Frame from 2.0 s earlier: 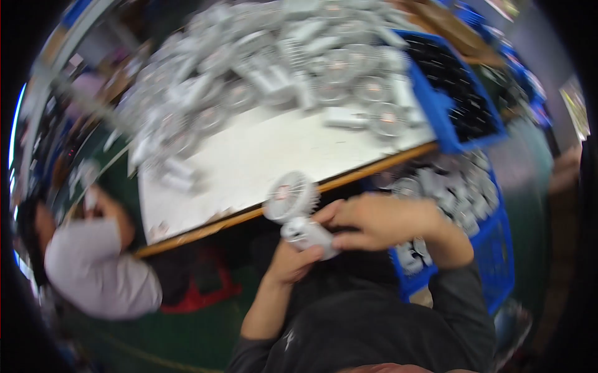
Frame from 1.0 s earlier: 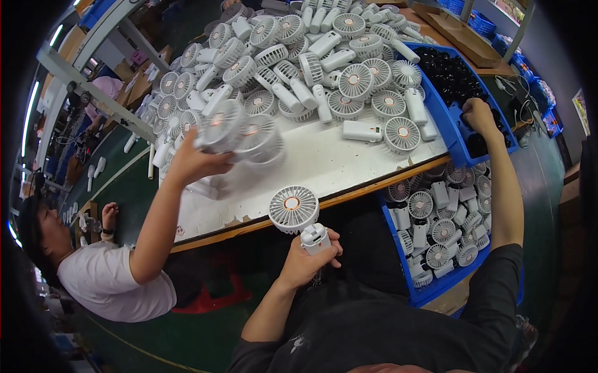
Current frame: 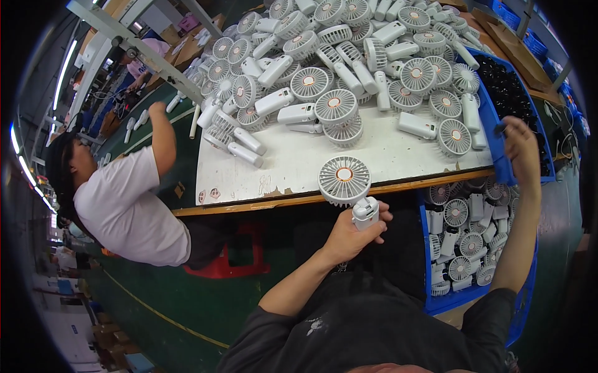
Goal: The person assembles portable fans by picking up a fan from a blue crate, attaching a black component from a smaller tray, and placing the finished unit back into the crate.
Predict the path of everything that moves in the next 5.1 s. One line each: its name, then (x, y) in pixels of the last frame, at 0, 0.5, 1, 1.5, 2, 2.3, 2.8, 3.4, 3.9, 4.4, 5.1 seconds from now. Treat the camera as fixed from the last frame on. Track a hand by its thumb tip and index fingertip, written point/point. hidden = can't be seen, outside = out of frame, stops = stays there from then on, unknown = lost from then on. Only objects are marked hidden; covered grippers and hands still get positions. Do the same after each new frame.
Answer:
white handheld fan: (354, 195) (340, 202) (345, 212) (373, 228) (375, 215) (406, 234) (500, 243) hidden hidden hidden hidden
white handheld fan: (320, 110) (320, 110) (320, 110) (320, 110) (320, 110) (320, 110) (320, 110) (332, 109) (368, 203) (383, 196) (395, 193)
small black plastic clip: (500, 128) (384, 213) (384, 208) (374, 226) (389, 224) hidden hidden hidden hidden hidden hidden
left hand: (384, 225)/(386, 209) (378, 226)/(375, 210) (375, 239)/(373, 223) (348, 237)/(382, 231) (343, 213)/(376, 205) (415, 280)/(418, 229) (308, 131)/(270, 110) (346, 120)/(316, 96) (329, 186)/(363, 169) (342, 177)/(388, 182) (400, 239)/(405, 220)
right hand: (508, 128)/(504, 119) (382, 227)/(388, 216) (379, 232)/(386, 219) (379, 250)/(378, 226) (376, 250)/(383, 222) (397, 263)/(413, 230) (487, 255)/(499, 248) (387, 229)/(404, 193) (370, 245)/(377, 218) (387, 242)/(394, 221) (518, 142)/(516, 136)

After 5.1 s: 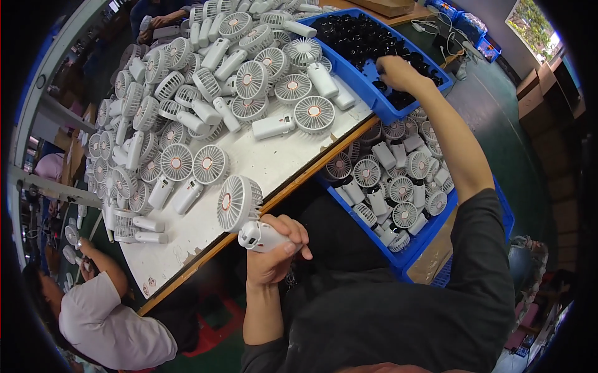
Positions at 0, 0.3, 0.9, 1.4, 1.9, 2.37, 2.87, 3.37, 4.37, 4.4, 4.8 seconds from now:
white handheld fan: (250, 219) (253, 220) (254, 224) (259, 228) (374, 207) (403, 196) (388, 208) (395, 216) stops
white handheld fan: (202, 176) (202, 176) (202, 176) (202, 176) (202, 176) (202, 176) (201, 179) (283, 230) (246, 220) (247, 219) (247, 227)
small black plastic clip: hidden (363, 79) (259, 232) (344, 220) (388, 212) (410, 207) (404, 213) (395, 220) stops
left hand: (293, 248)/(286, 230) (302, 227)/(293, 212) (296, 245)/(294, 236) (264, 236)/(280, 218) (330, 254)/(328, 235) (195, 209)/(179, 191) (197, 192)/(181, 173) (278, 239)/(254, 211) (288, 242)/(282, 230) stops
right hand: (384, 74)/(380, 70) (373, 78)/(373, 75) (281, 232)/(266, 219) (285, 253)/(274, 220) (366, 220)/(351, 214) (399, 213)/(413, 205) (389, 211)/(399, 198) (289, 269)/(288, 245) (384, 75)/(384, 70) (385, 76)/(385, 71) (376, 55)/(383, 50)

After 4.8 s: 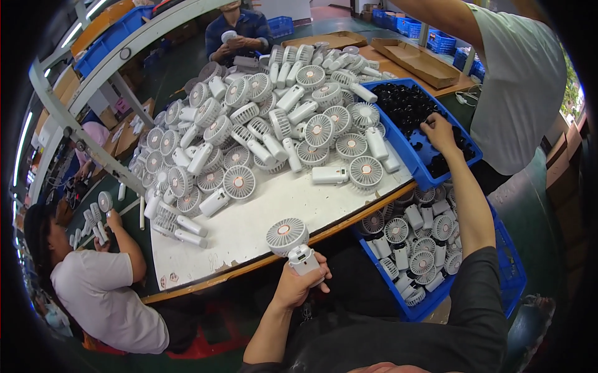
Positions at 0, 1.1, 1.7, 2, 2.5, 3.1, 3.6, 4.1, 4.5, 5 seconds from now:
white handheld fan: (294, 247) (310, 252) (411, 260) (474, 243) (468, 220) hidden hidden hidden hidden hidden
white handheld fan: (179, 234) (179, 234) (179, 234) (179, 234) (179, 234) (183, 229) (257, 261) (300, 276) (293, 250) (279, 246)
small black plastic clip: (426, 121) (316, 258) hidden hidden hidden hidden hidden hidden hidden hidden
left hand: (325, 269)/(323, 260) (309, 253)/(328, 242) (371, 299)/(371, 280) (351, 299)/(350, 282) (270, 286)/(268, 272) (181, 220)/(157, 222) (260, 252)/(219, 234) (264, 258)/(302, 245) (321, 277)/(319, 261) (311, 266)/(309, 252)
right hand: (422, 126)/(429, 122) (324, 278)/(314, 247) (408, 270)/(400, 254) (468, 242)/(466, 245) (458, 233)/(464, 233) (372, 265)/(370, 256) (302, 294)/(300, 260) (308, 307)/(307, 289) (413, 133)/(412, 123) (417, 151)/(418, 148)

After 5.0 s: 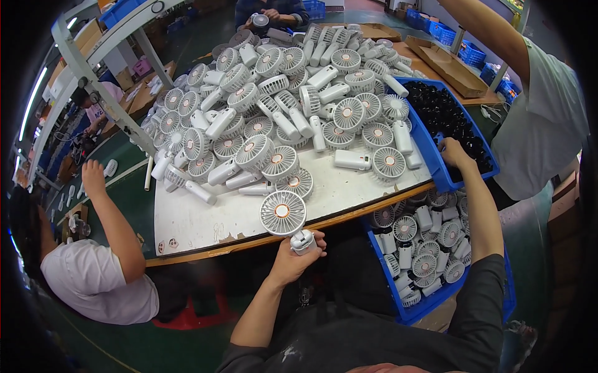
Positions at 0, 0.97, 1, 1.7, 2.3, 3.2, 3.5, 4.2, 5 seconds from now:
white handheld fan: (291, 225) (283, 227) (284, 227) (306, 236) (317, 250) (343, 247) (394, 251) (459, 283) (421, 285)
small black plastic clip: hidden (438, 140) (440, 140) (341, 252) (323, 251) hidden hidden (456, 293) hidden
left hand: (320, 250)/(321, 236) (317, 250)/(316, 237) (317, 251)/(316, 237) (333, 257)/(331, 240) (336, 276)/(339, 269) (358, 274)/(351, 237) (366, 276)/(365, 258) (320, 270)/(320, 255) (251, 250)/(248, 234)
right hand: (440, 154)/(441, 151) (441, 147)/(441, 141) (442, 148)/(443, 141) (351, 262)/(343, 254) (335, 262)/(329, 245) (341, 277)/(342, 246) (384, 264)/(371, 245) (446, 290)/(453, 287) (408, 293)/(413, 285)

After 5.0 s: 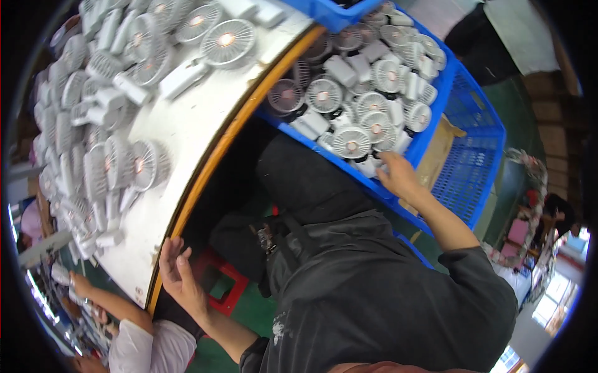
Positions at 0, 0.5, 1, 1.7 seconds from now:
white handheld fan: (101, 242) (101, 242) (133, 266) (199, 210)
left hand: (179, 256)/(168, 240) (119, 232)/(102, 246) (143, 261)/(135, 248) (246, 233)/(239, 199)
right hand: (381, 169)/(382, 156) (332, 167)/(325, 150) (236, 247)/(217, 226) (267, 172)/(255, 152)

